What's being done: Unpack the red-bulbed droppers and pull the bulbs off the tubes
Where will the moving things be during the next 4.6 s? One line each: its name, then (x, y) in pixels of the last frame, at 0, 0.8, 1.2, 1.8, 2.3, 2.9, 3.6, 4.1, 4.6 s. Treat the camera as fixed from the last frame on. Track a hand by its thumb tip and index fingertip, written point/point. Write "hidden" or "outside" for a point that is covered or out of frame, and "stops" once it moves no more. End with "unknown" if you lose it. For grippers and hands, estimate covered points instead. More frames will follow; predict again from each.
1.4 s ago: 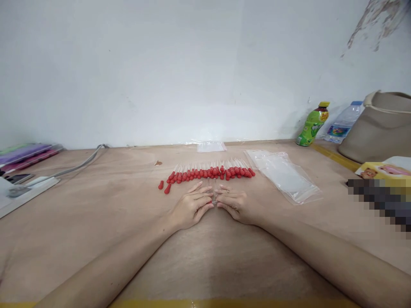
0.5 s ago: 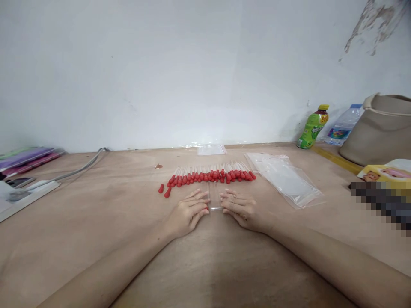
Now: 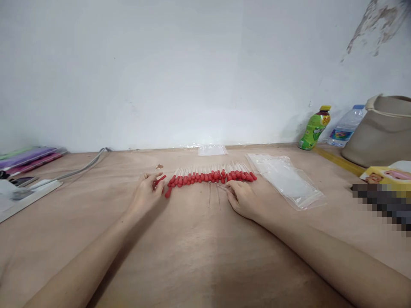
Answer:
red rubber bulb: (161, 179) hidden hidden (166, 190) stops
red rubber bulb: (171, 182) (173, 182) (171, 170) (210, 205) (213, 205) (213, 210) (211, 211) (208, 210) (165, 177)
clear glass dropper tube: (176, 172) (176, 172) (176, 158) (222, 202) (219, 206) (217, 210) (217, 210) (217, 209) (225, 187)
left hand: (164, 181)/(164, 176) (174, 178)/(168, 181) (170, 175)/(169, 177) (207, 208)/(204, 204) (216, 209)/(219, 203) (215, 212)/(218, 209) (210, 214)/(215, 212) (207, 213)/(210, 211) (166, 180)/(170, 175)
right hand: (230, 189)/(229, 190) (217, 205)/(218, 195) (224, 198)/(223, 186) (225, 207)/(217, 198) (221, 208)/(214, 204) (223, 212)/(217, 212) (224, 213)/(219, 213) (226, 212)/(219, 210) (233, 191)/(229, 185)

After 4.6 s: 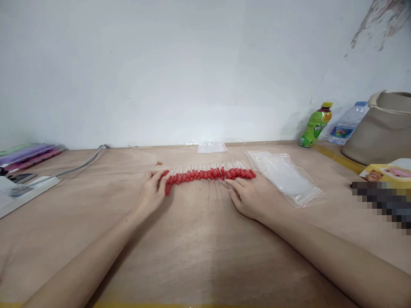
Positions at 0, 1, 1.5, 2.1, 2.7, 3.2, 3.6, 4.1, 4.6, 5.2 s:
red rubber bulb: (164, 174) hidden hidden hidden (161, 186) stops
red rubber bulb: (170, 181) (170, 181) (169, 179) (168, 176) (206, 196) (210, 198) (211, 200) (208, 202) (193, 196) (154, 177)
clear glass dropper tube: hidden hidden hidden (178, 168) (216, 196) (216, 198) (216, 200) (215, 202) (222, 197) (230, 190)
right hand: (232, 188)/(228, 182) (221, 196)/(223, 189) (223, 192)/(225, 188) (227, 192)/(227, 179) (220, 200)/(216, 194) (218, 201)/(211, 194) (222, 202)/(214, 200) (223, 203)/(218, 204) unknown

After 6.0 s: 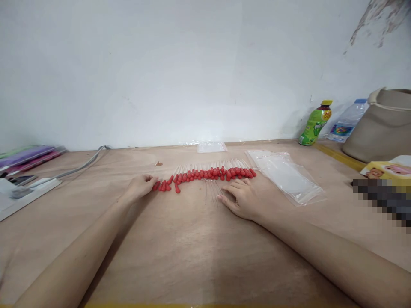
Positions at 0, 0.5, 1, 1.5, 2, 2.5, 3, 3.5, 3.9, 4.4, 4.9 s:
red rubber bulb: (170, 180) (170, 180) (171, 179) (199, 184) (208, 195) (211, 198) (214, 201) (215, 202) (213, 202) (212, 205) (171, 171)
clear glass dropper tube: hidden (174, 171) (176, 171) (214, 175) (220, 196) (219, 198) (219, 201) (219, 202) (220, 202) (219, 204) (224, 183)
left hand: (159, 179)/(156, 185) (164, 176)/(161, 179) (171, 178)/(168, 183) (196, 187)/(196, 186) (209, 201)/(211, 193) (214, 203)/(217, 196) (214, 204)/(219, 199) (214, 204)/(217, 203) (213, 204)/(215, 205) (213, 206)/(215, 206) (171, 174)/(175, 169)
right hand: (221, 197)/(224, 192) (224, 192)/(224, 191) (225, 194)/(224, 190) (229, 188)/(232, 169) (224, 197)/(223, 197) (222, 202)/(217, 199) (222, 201)/(218, 203) (224, 203)/(221, 205) (227, 203)/(222, 205) (226, 205)/(221, 204) (235, 187)/(229, 183)

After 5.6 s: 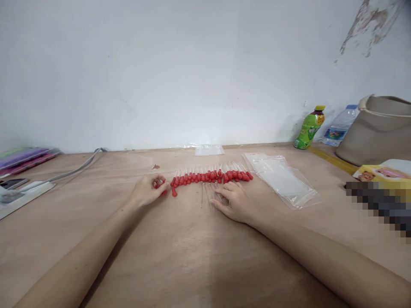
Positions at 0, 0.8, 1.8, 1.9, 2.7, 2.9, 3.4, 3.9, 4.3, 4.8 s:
red rubber bulb: (173, 182) (174, 179) (209, 203) (210, 204) (212, 206) (213, 207) (213, 207) (210, 206) (208, 208) (170, 173)
clear glass dropper tube: hidden (179, 171) (217, 202) (217, 203) (217, 206) (217, 207) (217, 207) (217, 206) (217, 207) (222, 183)
left hand: (169, 184)/(165, 182) (174, 179)/(171, 182) (212, 208)/(216, 199) (214, 208)/(217, 201) (212, 207)/(214, 205) (214, 210)/(218, 202) (212, 207)/(215, 205) (210, 207)/(212, 207) (209, 209)/(212, 209) (171, 175)/(174, 172)
right hand: (213, 201)/(215, 195) (228, 186)/(226, 188) (220, 204)/(217, 202) (220, 205)/(216, 203) (221, 206)/(217, 210) (220, 206)/(216, 209) (220, 206)/(217, 210) (223, 207)/(218, 208) (224, 209)/(217, 208) (229, 187)/(224, 185)

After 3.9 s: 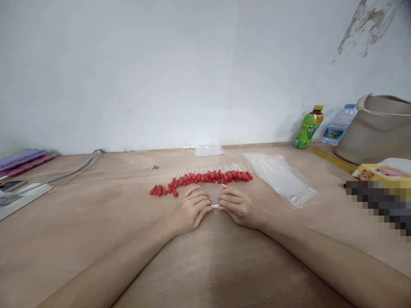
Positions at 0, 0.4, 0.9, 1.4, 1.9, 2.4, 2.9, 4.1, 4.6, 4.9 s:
red rubber bulb: (210, 206) (208, 208) (169, 174) (155, 185) hidden hidden hidden hidden hidden hidden
clear glass dropper tube: (216, 206) (217, 207) (222, 184) (219, 193) hidden hidden hidden hidden hidden hidden
red rubber bulb: (173, 182) (173, 182) (173, 182) (173, 182) (173, 182) (173, 182) (169, 179) (211, 203) (211, 207) (210, 209)
clear glass dropper tube: hidden hidden hidden hidden hidden (177, 173) (174, 169) (216, 203) (217, 207) (215, 209)
left hand: (210, 207)/(212, 207) (209, 210)/(212, 209) (171, 176)/(174, 172) (165, 179)/(160, 176) (171, 179)/(166, 180) (173, 181)/(170, 186) (166, 176)/(166, 183) (212, 207)/(217, 202) (212, 209)/(214, 208) (210, 210)/(212, 211)
right hand: (223, 207)/(218, 208) (224, 210)/(217, 209) (229, 187)/(224, 185) (223, 193)/(219, 192) (211, 207)/(213, 193) (222, 191)/(222, 191) (224, 191)/(223, 191) (217, 205)/(214, 205) (219, 209)/(216, 212) (219, 211)/(215, 212)

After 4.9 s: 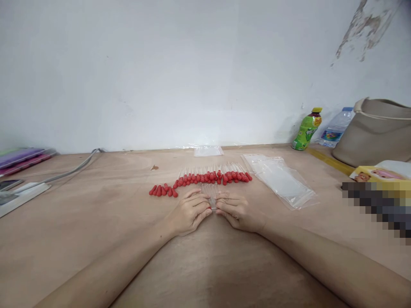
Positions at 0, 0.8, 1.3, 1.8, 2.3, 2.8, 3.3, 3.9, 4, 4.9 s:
red rubber bulb: (211, 210) (208, 211) (205, 211) (160, 170) (156, 184) (145, 184) (132, 185) stops
clear glass dropper tube: (215, 210) (216, 211) (215, 209) (225, 186) (220, 197) hidden hidden hidden hidden hidden
red rubber bulb: (176, 184) (176, 184) (176, 184) (176, 184) (176, 184) (176, 184) (177, 183) (199, 189) (205, 196) (209, 204)
clear glass dropper tube: hidden hidden hidden hidden hidden hidden (182, 173) (215, 182) (219, 192) (216, 204)
left hand: (210, 210)/(212, 211) (207, 212)/(208, 217) (200, 209)/(203, 214) (161, 174)/(163, 168) (162, 186)/(158, 180) (172, 181)/(166, 179) (181, 182)/(177, 184) (191, 193)/(192, 190) (198, 198)/(199, 196) (211, 208)/(215, 201)
right hand: (219, 211)/(215, 213) (224, 212)/(218, 211) (232, 209)/(222, 207) (233, 190)/(229, 187) (221, 201)/(223, 195) (217, 208)/(221, 197) (218, 206)/(219, 193) (225, 196)/(226, 176) (223, 200)/(221, 183) (217, 206)/(212, 203)

